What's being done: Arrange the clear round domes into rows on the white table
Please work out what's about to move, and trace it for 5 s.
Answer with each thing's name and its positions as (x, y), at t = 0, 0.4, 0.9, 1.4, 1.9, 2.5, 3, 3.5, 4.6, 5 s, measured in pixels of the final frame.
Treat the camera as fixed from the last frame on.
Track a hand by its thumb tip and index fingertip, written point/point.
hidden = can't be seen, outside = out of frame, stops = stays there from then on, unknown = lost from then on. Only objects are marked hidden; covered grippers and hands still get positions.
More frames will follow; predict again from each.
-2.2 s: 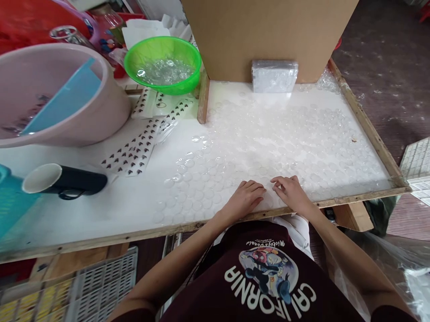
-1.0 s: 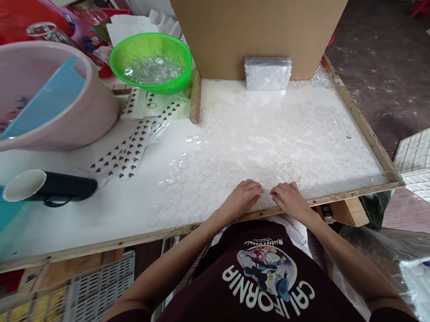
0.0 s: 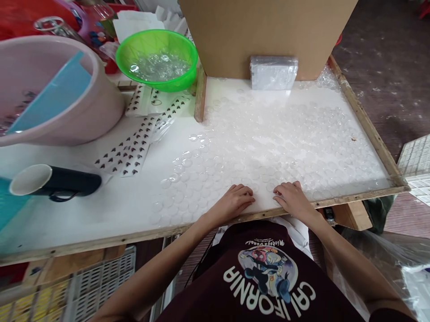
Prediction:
left hand: (252, 201)/(255, 204) (244, 199)/(248, 199) (266, 203)/(270, 201) (264, 203)/(269, 204) (261, 203)/(264, 202) (268, 200)/(271, 201) (272, 201)/(273, 205) (271, 203)/(272, 207) (267, 194)/(269, 191) (268, 190)/(268, 194)
right hand: (276, 196)/(275, 196) (273, 199)/(272, 197) (283, 194)/(278, 195) (284, 198)/(281, 199) (281, 198)/(280, 201) (278, 198)/(275, 198) (280, 188)/(277, 190) (280, 182)/(276, 184) (280, 196)/(278, 195) (278, 197)/(277, 199)

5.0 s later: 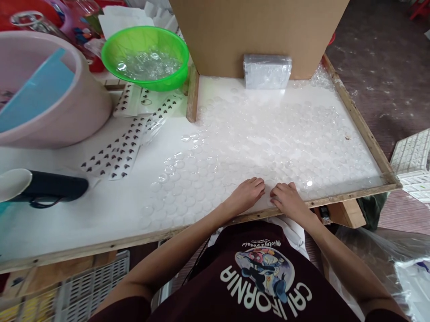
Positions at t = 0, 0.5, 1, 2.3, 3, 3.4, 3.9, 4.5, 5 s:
clear round dome: hidden hidden hidden hidden hidden (268, 185) (263, 198) (260, 200) hidden
left hand: (262, 191)/(263, 195) (257, 194)/(261, 193) (258, 194)/(259, 197) (259, 206)/(263, 203) (251, 203)/(258, 198) (263, 191)/(270, 180) (258, 195)/(261, 193) (256, 198)/(256, 199) (258, 201)/(258, 199)
right hand: (273, 198)/(272, 199) (276, 195)/(271, 197) (265, 207)/(266, 208) (287, 189)/(284, 190) (293, 188)/(287, 185) (276, 189)/(271, 189) (268, 201)/(265, 203) (261, 205)/(262, 202) (269, 200)/(268, 197)

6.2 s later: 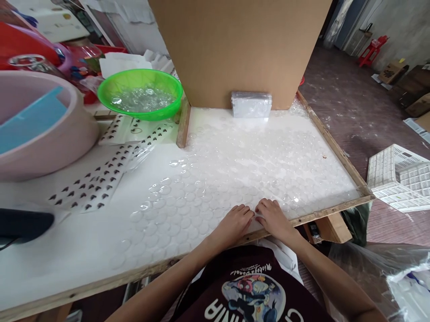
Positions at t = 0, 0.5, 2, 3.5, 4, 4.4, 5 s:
left hand: (250, 218)/(250, 224) (246, 217)/(249, 221) (245, 208)/(249, 207) (245, 211)/(250, 208) (243, 216)/(250, 213) stops
right hand: (258, 216)/(256, 214) (261, 217)/(259, 221) (255, 214)/(250, 212) (254, 206)/(251, 207) (263, 189)/(259, 185) (260, 191)/(259, 193) (261, 190)/(260, 192)

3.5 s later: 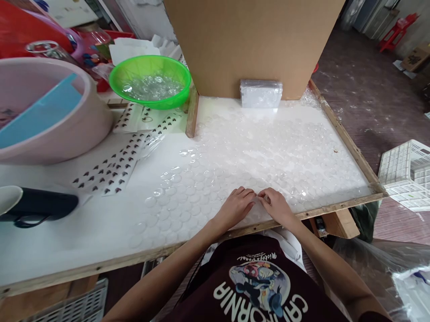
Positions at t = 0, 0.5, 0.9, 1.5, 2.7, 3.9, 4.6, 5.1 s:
left hand: (252, 202)/(257, 199) (250, 206)/(257, 204) (248, 206)/(255, 203) (250, 206)/(256, 203) (265, 187)/(267, 187) (258, 185)/(260, 188) (249, 185)/(252, 188) (250, 183)/(255, 183)
right hand: (261, 198)/(258, 198) (270, 180)/(266, 177) (267, 183)/(266, 185) (268, 182)/(267, 184) (275, 183)/(272, 181) (268, 171)/(263, 170) (257, 173)/(255, 176) (261, 171)/(259, 171)

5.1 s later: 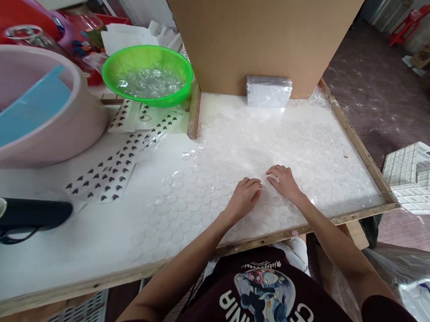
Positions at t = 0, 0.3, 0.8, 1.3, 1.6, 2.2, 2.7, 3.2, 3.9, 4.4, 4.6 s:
left hand: (258, 190)/(263, 190) (257, 191)/(262, 191) (255, 187)/(259, 188) (257, 190)/(261, 191) (266, 196)/(268, 198) (266, 214)/(267, 208) (263, 208)/(268, 205) (272, 220)/(272, 219) (274, 222)/(272, 222) (271, 212)/(276, 211) (276, 219)/(277, 217)
right hand: (268, 177)/(266, 176) (263, 181)/(261, 179) (271, 172)/(269, 170) (281, 168)/(278, 169) (286, 186)/(283, 185) (281, 198)/(276, 197) (286, 201)/(281, 200) (286, 208)/(281, 207) (282, 210)/(280, 207) (285, 204)/(280, 204) (289, 198)/(284, 197)

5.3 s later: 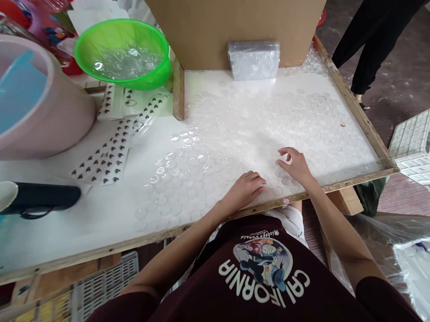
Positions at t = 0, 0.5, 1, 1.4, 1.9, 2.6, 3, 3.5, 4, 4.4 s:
left hand: (264, 189)/(265, 188) (263, 192)/(264, 193) (263, 195)/(262, 190) (264, 191)/(264, 194) (263, 198)/(265, 194) (260, 193)/(257, 198) (258, 191)/(260, 190) (268, 190)/(275, 183) (261, 184)/(270, 176) (249, 182)/(256, 173)
right hand: (278, 160)/(277, 154) (281, 155)/(280, 155) (278, 162)/(275, 160) (281, 162)/(278, 160) (277, 156)/(273, 154) (272, 156)/(267, 155) (279, 160)/(274, 158) (286, 161)/(281, 159) (278, 161)/(274, 159) (279, 165)/(275, 163)

